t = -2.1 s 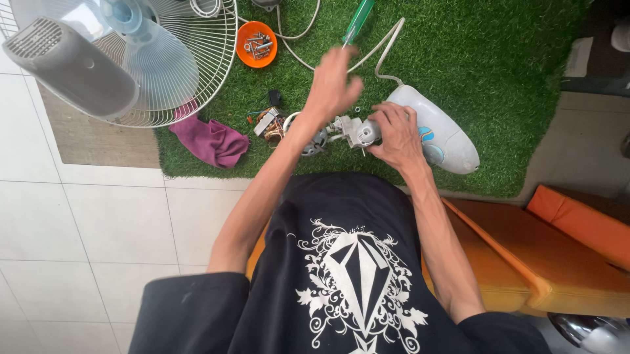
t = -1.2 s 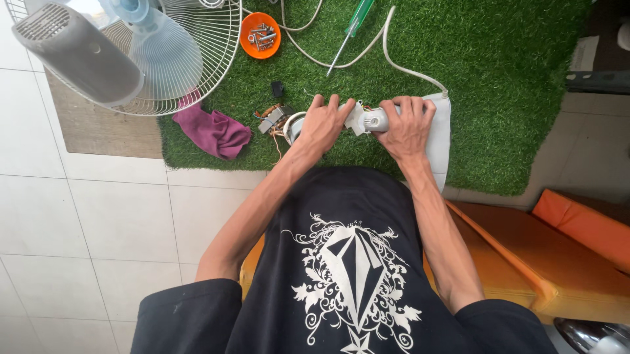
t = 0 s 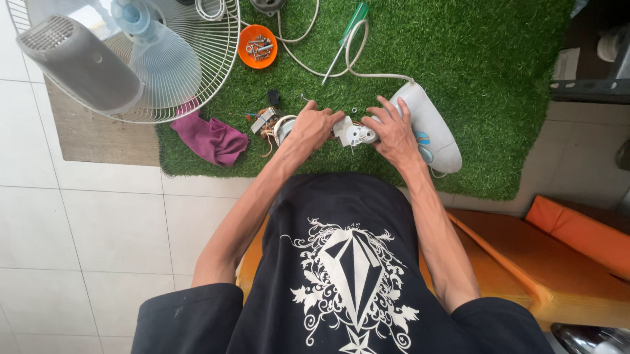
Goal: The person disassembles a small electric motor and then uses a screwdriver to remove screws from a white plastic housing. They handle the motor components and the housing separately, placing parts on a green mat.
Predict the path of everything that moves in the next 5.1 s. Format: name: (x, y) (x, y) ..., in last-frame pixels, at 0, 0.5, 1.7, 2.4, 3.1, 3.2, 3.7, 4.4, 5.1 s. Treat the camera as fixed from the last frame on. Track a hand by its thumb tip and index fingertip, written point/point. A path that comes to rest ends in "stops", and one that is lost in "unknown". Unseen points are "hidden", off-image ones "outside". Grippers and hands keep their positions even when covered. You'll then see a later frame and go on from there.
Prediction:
white plastic fan housing: (423, 126) (430, 134) (420, 113) (420, 113) (420, 113) (420, 113) (420, 113) (425, 100) (447, 112)
round metal motor cover: (286, 131) (281, 125) (281, 109) (282, 95) (285, 103) (286, 102) (289, 102) (290, 96) (306, 93)
copper-wound motor stator: (264, 122) (264, 122) (263, 107) (266, 98) (269, 108) (269, 109) (270, 99) (276, 101) (292, 100)
white plastic pivot joint: (349, 132) (343, 127) (328, 143) (329, 127) (332, 129) (333, 129) (320, 120) (325, 106) (325, 106)
left hand: (333, 133)/(340, 116) (328, 134)/(334, 116) (315, 116)/(339, 103) (319, 105)/(329, 90) (329, 137)/(330, 106) (332, 139)/(331, 106) (293, 125)/(286, 102) (292, 100)/(289, 97) (308, 104)/(303, 88)
right hand: (370, 139)/(363, 120) (374, 143)/(374, 120) (345, 155)/(348, 126) (343, 127)/(354, 119) (355, 94)/(364, 133) (356, 91)/(364, 133) (367, 86)/(361, 129) (418, 115)/(450, 96) (348, 111)/(357, 92)

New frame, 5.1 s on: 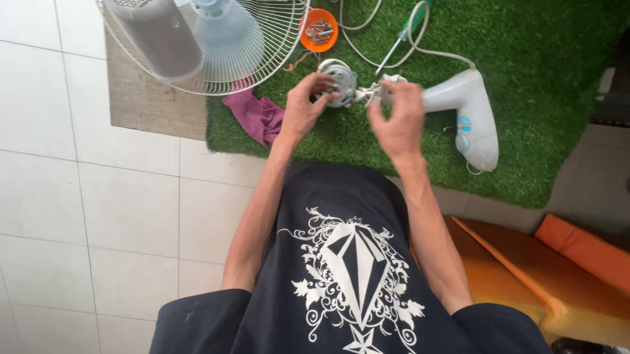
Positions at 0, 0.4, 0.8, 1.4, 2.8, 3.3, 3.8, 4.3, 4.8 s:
round metal motor cover: (337, 83) (342, 85) (358, 99) (360, 100) (356, 98) (355, 102) stops
copper-wound motor stator: (317, 90) (322, 100) hidden hidden (322, 110) stops
left hand: (333, 95)/(329, 79) (339, 118)/(324, 75) (363, 126)/(350, 78) (348, 129)/(343, 80) (352, 118)/(337, 111) (346, 114)/(348, 120) (338, 103)/(338, 125) (332, 113)/(335, 130) (346, 128)/(331, 120)
right hand: (374, 104)/(385, 85) (337, 95)/(339, 86) (370, 76)/(371, 79) (371, 65)/(367, 76) (351, 97)/(373, 87) (368, 125)/(373, 92) (353, 123)/(365, 103) (360, 107)/(367, 99) (361, 106)/(372, 108)

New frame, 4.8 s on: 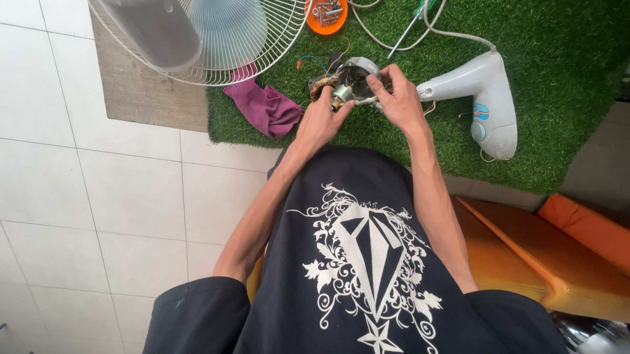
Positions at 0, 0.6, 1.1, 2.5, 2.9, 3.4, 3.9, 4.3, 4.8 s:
round metal motor cover: (361, 78) (365, 74) (364, 81) (368, 65) (368, 56) (367, 50) (373, 55) stops
motor rotor with shaft: (342, 95) (342, 97) (342, 104) (344, 101) (343, 104) (345, 105) (348, 100) (351, 95) (275, 70)
white plastic pivot joint: (395, 102) (395, 102) (395, 102) (395, 102) (395, 102) (395, 102) (395, 102) (395, 102) (396, 74)
left hand: (352, 102)/(335, 95) (351, 108)/(335, 90) (349, 107)/(346, 92) (345, 99)/(348, 89) (338, 92)/(346, 87) (341, 92)/(345, 88) (344, 109)/(340, 86) (279, 116)/(277, 90) (287, 108)/(275, 82)
right hand: (368, 78)/(379, 81) (373, 75)/(383, 80) (366, 97)/(378, 83) (360, 102)/(360, 89) (355, 102)/(360, 82) (356, 100)/(359, 88) (358, 99)/(360, 90) (359, 108)/(362, 92) (389, 68)/(391, 59)

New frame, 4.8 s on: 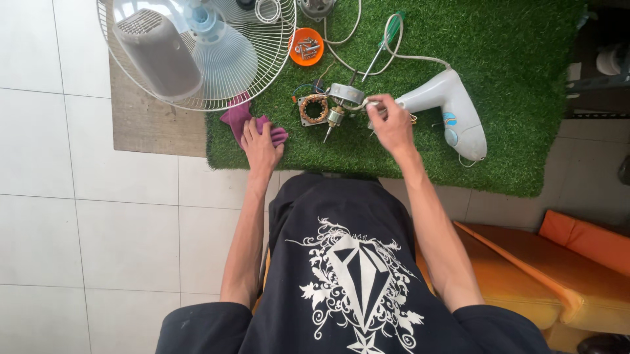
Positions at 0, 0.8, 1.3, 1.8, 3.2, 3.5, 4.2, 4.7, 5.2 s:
green-handled screwdriver: (383, 44) (338, 0) (328, 26) (462, 72) (406, 92) (395, 86) (384, 77) (369, 59) (369, 55)
white plastic fan housing: (451, 103) (451, 103) (451, 103) (379, 91) (366, 128) stops
white plastic pivot joint: (377, 111) (301, 104) stops
left hand: (281, 145)/(269, 123) (280, 104)/(256, 89) (333, 51)/(336, 56) (408, 96)/(374, 86) (353, 109)/(346, 86) (344, 104)/(347, 63) (360, 83)/(359, 68) (367, 84)/(366, 72) (369, 84)/(368, 71)
right hand: (370, 107)/(371, 100) (321, 50)/(329, 44) (340, 87)/(345, 71) (490, 65)/(469, 67) (422, 96)/(436, 87) (409, 92)/(424, 83) (397, 80)/(414, 70) (382, 68)/(404, 33) (389, 61)/(415, 30)

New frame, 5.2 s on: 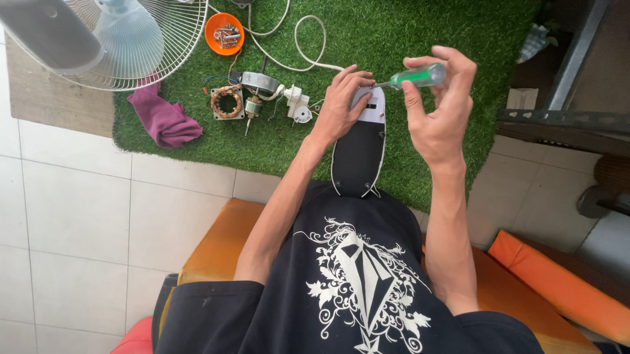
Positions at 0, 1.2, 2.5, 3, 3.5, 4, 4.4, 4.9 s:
green-handled screwdriver: (401, 81) (404, 77) (405, 70) (407, 74) (404, 73) (404, 73) (404, 72) (408, 67)
right hand: (406, 85)/(435, 61) (402, 71)/(419, 45) (408, 68)/(435, 36) (413, 67)/(424, 41) (389, 76)/(424, 40) (404, 61)/(421, 33) (412, 61)/(424, 37) (419, 59)/(429, 38)

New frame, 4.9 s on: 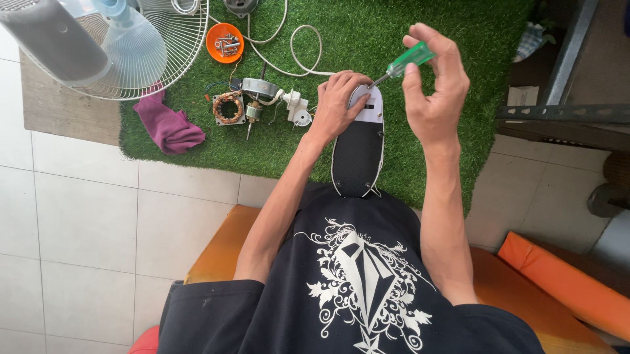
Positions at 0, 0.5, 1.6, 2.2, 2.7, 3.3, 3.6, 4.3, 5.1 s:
green-handled screwdriver: (398, 67) (398, 70) (396, 100) (389, 102) (388, 101) (388, 94) (385, 93) (390, 94) (406, 91)
orange bowl of screws: (224, 43) (224, 43) (224, 43) (224, 43) (224, 43) (225, 45) (245, 35) (343, 26) (334, 19)
left hand: (368, 99)/(369, 83) (368, 98)/(368, 84) (372, 91)/(371, 80) (259, 57)/(255, 58) (232, 57)/(221, 55) (220, 59)/(215, 64) (238, 51)/(233, 56) (328, 35)/(321, 33) (356, 111)/(361, 87)
right hand: (408, 59)/(418, 38) (393, 65)/(410, 45) (379, 100)/(389, 87) (370, 104)/(378, 95) (369, 100)/(377, 94) (369, 96)/(377, 89) (366, 93)/(375, 87) (372, 94)/(380, 89) (395, 92)/(398, 83)

